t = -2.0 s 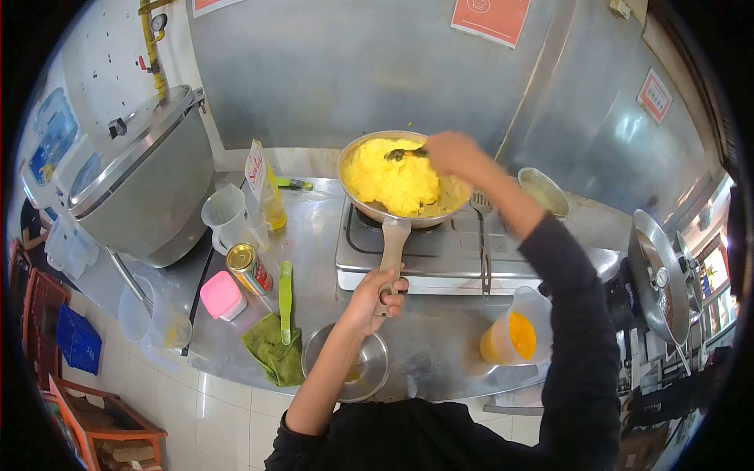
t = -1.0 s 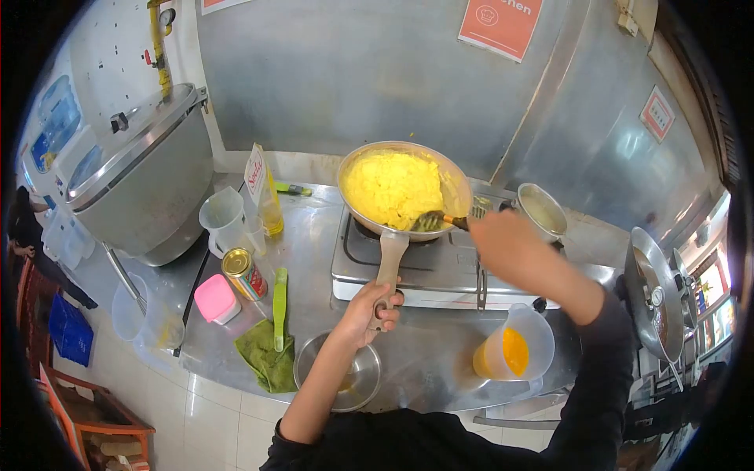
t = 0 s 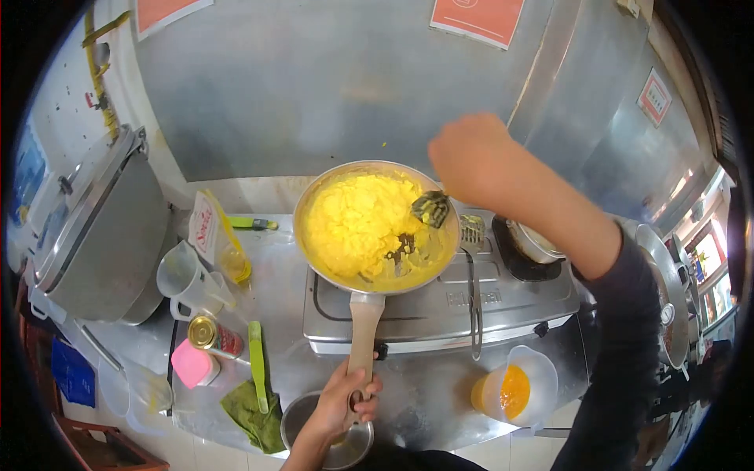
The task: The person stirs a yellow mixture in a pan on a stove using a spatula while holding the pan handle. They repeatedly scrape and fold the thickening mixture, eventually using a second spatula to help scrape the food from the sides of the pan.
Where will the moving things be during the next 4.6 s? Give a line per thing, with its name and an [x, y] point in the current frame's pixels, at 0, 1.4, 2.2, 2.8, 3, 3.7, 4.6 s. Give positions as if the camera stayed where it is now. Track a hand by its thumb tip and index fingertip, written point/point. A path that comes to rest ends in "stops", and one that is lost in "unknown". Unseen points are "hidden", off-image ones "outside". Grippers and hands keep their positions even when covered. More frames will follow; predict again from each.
black slotted spatula: [436, 205] [462, 199] [392, 224] [442, 245] [415, 223] [366, 183] [463, 213]
beige frying pan with yellow mixture: [377, 228] [377, 240] [368, 239] [364, 257] [348, 262] [358, 244] [381, 249]
right hand: [454, 173]/[454, 173] [503, 216]/[495, 207] [477, 227]/[450, 215] [407, 213]/[403, 207] [390, 244]/[390, 239] [428, 180]/[413, 167] [557, 216]/[526, 204]

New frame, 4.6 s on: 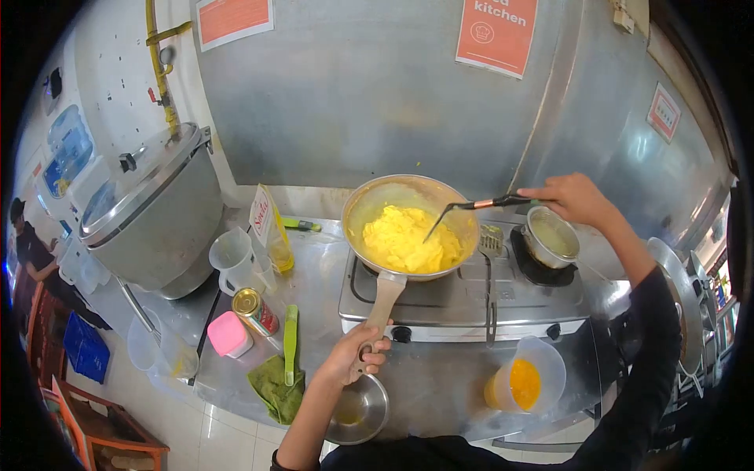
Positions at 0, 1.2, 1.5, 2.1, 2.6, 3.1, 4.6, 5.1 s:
black slotted spatula: [474, 205] [444, 265] [428, 209] [453, 206] [446, 207] [467, 218] [470, 214] [450, 213]
right hand: [549, 207]/[522, 197] [487, 289]/[477, 267] [471, 218]/[463, 206] [483, 201]/[483, 202] [468, 199]/[468, 200] [517, 199]/[505, 196] [478, 187]/[476, 183] [473, 219]/[485, 211]

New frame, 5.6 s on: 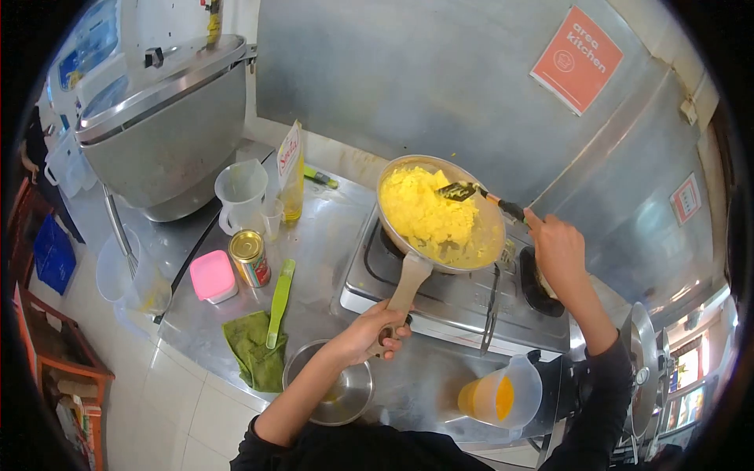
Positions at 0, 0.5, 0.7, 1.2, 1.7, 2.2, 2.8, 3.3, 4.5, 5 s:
black slotted spatula: [489, 197] [452, 176] [451, 173] [450, 189] [462, 179] [463, 191] [458, 200] [478, 198] [487, 223] [490, 227]
right hand: [541, 235]/[533, 209] [497, 210]/[495, 194] [496, 207]/[495, 191] [499, 207]/[499, 200] [512, 206]/[506, 207] [512, 216]/[512, 211] [512, 246]/[501, 222] [540, 253]/[526, 226] [531, 258]/[530, 245] [532, 262]/[530, 248]

